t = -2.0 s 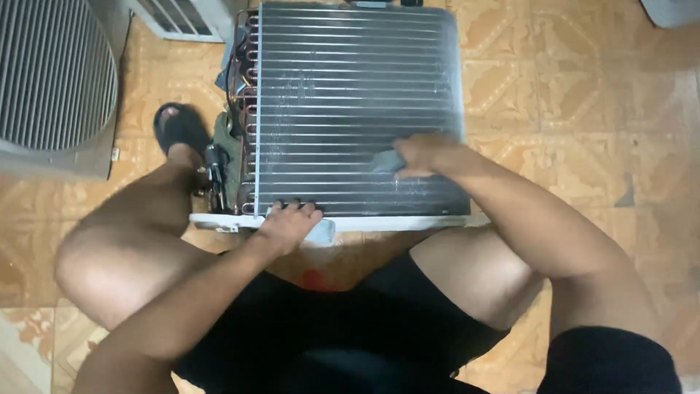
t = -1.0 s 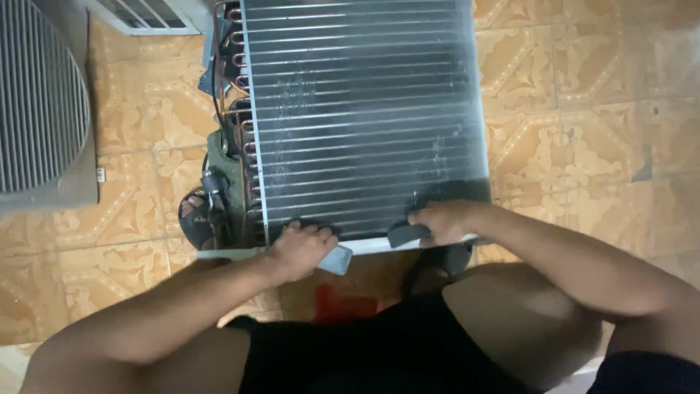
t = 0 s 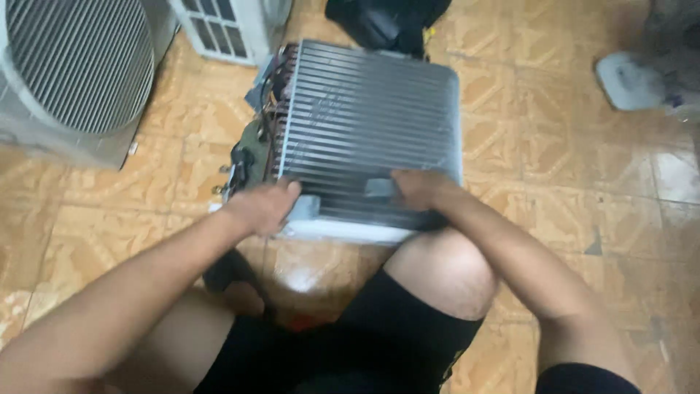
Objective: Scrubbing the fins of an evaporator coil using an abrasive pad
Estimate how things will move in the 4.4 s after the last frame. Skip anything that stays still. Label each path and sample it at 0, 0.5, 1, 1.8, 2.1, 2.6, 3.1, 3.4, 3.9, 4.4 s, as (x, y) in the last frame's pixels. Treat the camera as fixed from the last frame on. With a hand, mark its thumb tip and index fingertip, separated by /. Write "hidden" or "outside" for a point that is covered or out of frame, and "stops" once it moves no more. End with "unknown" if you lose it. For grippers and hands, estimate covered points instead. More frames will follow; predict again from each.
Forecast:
gray rectangular pad with white label: (300, 208) (260, 192) (314, 214) (309, 213) (310, 212) (311, 160) (350, 164) (335, 156) hidden hidden
gray rectangular pad: (384, 189) (407, 209) (394, 213) (380, 235) (378, 233) (406, 176) (435, 177) (457, 169) (424, 177) (422, 184)
left hand: (283, 213)/(288, 194) (249, 204)/(259, 179) (301, 222)/(309, 211) (294, 216)/(300, 210) (295, 212)/(300, 207) (313, 171)/(301, 161) (360, 165)/(341, 170) (348, 151)/(346, 150) (375, 162)/(379, 151) (367, 177)/(376, 167)
right hand: (396, 199)/(397, 182) (408, 223)/(417, 212) (405, 218)/(392, 202) (403, 234)/(377, 215) (402, 231)/(379, 217) (417, 191)/(417, 182) (438, 181)/(444, 182) (458, 171)/(451, 172) (426, 178)/(425, 177) (422, 186)/(413, 179)

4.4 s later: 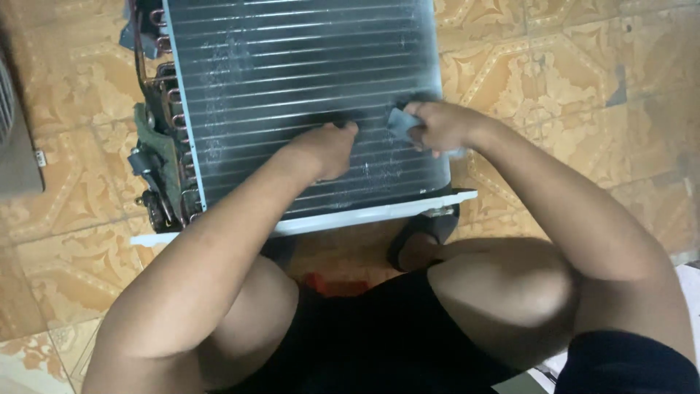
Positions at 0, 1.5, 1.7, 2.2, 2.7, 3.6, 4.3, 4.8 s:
gray rectangular pad: (419, 131) (424, 151) (420, 149) (418, 149) (419, 146) (427, 140) (421, 145) (423, 145)
left hand: (337, 160)/(349, 134) (360, 140)/(366, 134) (365, 147)/(369, 138) (369, 149)/(369, 138) (368, 151)/(371, 144) (368, 137)/(373, 128) (367, 149)/(371, 139) (366, 150)/(369, 136)
right hand: (419, 137)/(407, 124) (400, 147)/(404, 146) (403, 136)/(398, 129) (394, 141)/(401, 131) (398, 141)/(402, 128) (411, 130)/(406, 127) (399, 137)/(403, 134) (399, 141)/(401, 133)

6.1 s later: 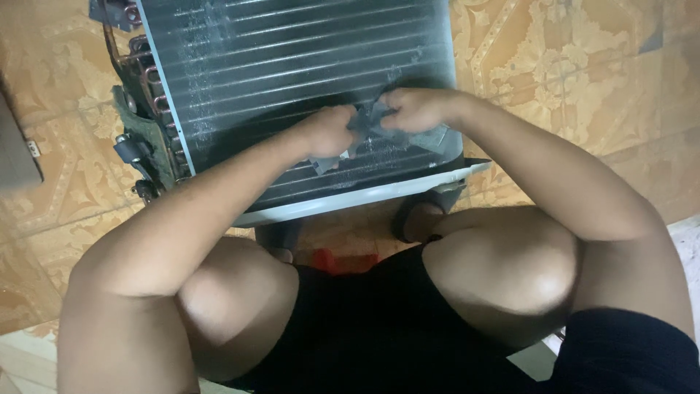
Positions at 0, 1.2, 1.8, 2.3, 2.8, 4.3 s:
gray rectangular pad with white label: (343, 143) (339, 144) (336, 144) (338, 143) (328, 140) (262, 187)
gray rectangular pad: (410, 128) (413, 128) (409, 123) (412, 120) (419, 118) (405, 168)
left hand: (351, 134)/(356, 130) (357, 132)/(361, 124) (349, 132)/(359, 124) (353, 141)/(360, 132) (336, 146)/(339, 123) (261, 194)/(253, 211)
right hand: (381, 126)/(382, 110) (384, 123)/(384, 114) (392, 114)/(382, 103) (390, 113)/(385, 108) (396, 109)/(392, 106) (392, 167)/(398, 174)

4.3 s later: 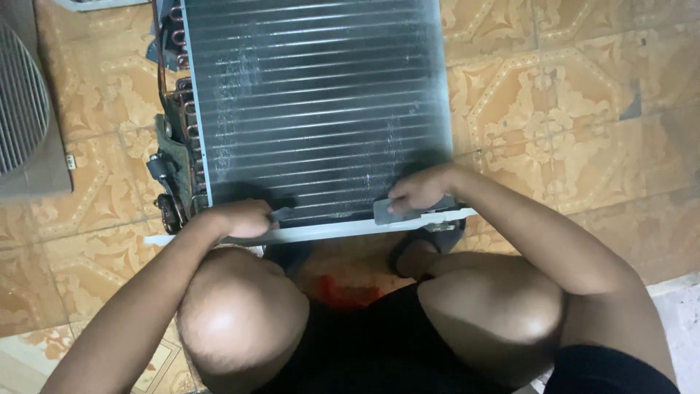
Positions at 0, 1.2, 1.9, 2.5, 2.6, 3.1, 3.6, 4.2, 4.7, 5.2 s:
gray rectangular pad with white label: (276, 216) hidden hidden hidden hidden (373, 175) (373, 179) (376, 181) (376, 178) (373, 175)
gray rectangular pad: (406, 209) (412, 146) (418, 163) (424, 162) (428, 165) (428, 172) stops
left hand: (273, 223)/(265, 237) (333, 193)/(334, 191) (340, 186)/(342, 188) (352, 172)/(365, 148) (363, 174)/(372, 149) (369, 186)/(371, 167) (370, 183)/(373, 171) (382, 178)/(386, 179) (376, 179)/(380, 173) (372, 173)/(379, 173)
right hand: (394, 208)/(399, 214) (414, 153)/(408, 138) (410, 162)/(406, 149) (403, 157)/(407, 160) (407, 158)/(407, 162) (407, 168)/(418, 169) (400, 167)/(418, 169) (399, 161)/(415, 162) (402, 165)/(408, 162) (408, 164)/(411, 165)

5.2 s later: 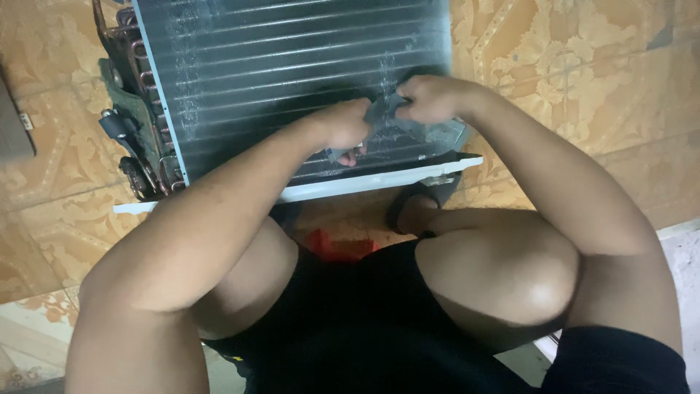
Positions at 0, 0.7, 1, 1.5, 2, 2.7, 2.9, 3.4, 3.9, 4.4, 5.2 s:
gray rectangular pad with white label: (364, 128) (365, 129) (366, 133) (367, 134) (365, 134) (357, 106) (363, 111) (365, 116) (367, 113) (367, 115) (358, 106)
left hand: (363, 126)/(372, 126) (367, 126)/(375, 130) (370, 129)/(372, 110) (372, 130)/(376, 111) (373, 127)/(380, 122) (358, 107)/(370, 100) (366, 106)/(374, 104) (367, 115)/(376, 113) (366, 110)/(378, 103) (370, 109)/(377, 106) (362, 105)/(371, 102)
right hand: (405, 114)/(409, 116) (403, 115)/(412, 118) (396, 110)/(403, 110) (394, 114)/(410, 119) (391, 115)/(400, 103) (411, 99)/(414, 100) (406, 101)/(409, 103) (408, 103)/(407, 106) (408, 98)/(406, 99) stops

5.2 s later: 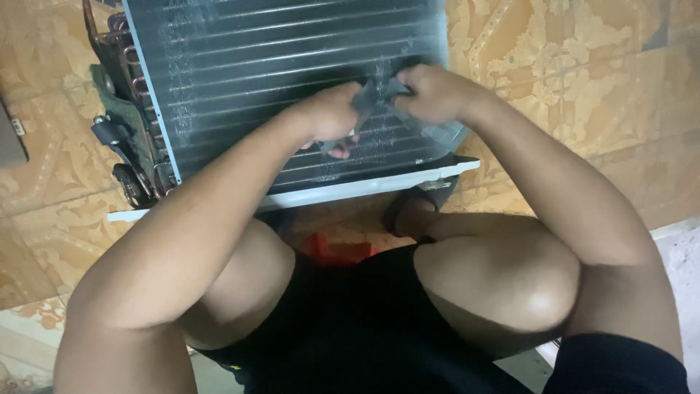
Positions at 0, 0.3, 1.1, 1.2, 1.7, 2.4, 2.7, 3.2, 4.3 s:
gray rectangular pad with white label: (355, 113) (356, 127) (364, 131) (364, 131) (362, 129) stops
gray rectangular pad: (424, 115) (424, 122) stops
left hand: (359, 111)/(368, 108) (350, 129)/(358, 108) (362, 131)/(367, 115) (362, 131)/(368, 116) (361, 130)/(366, 115) (363, 127)/(369, 118) stops
right hand: (402, 104)/(408, 108) (391, 115)/(402, 114) (389, 120)/(399, 103) (391, 120)/(400, 102) (394, 121)/(398, 110) (389, 122)/(397, 111) (385, 121)/(395, 110) (390, 122)/(398, 111) (401, 119)/(405, 123)

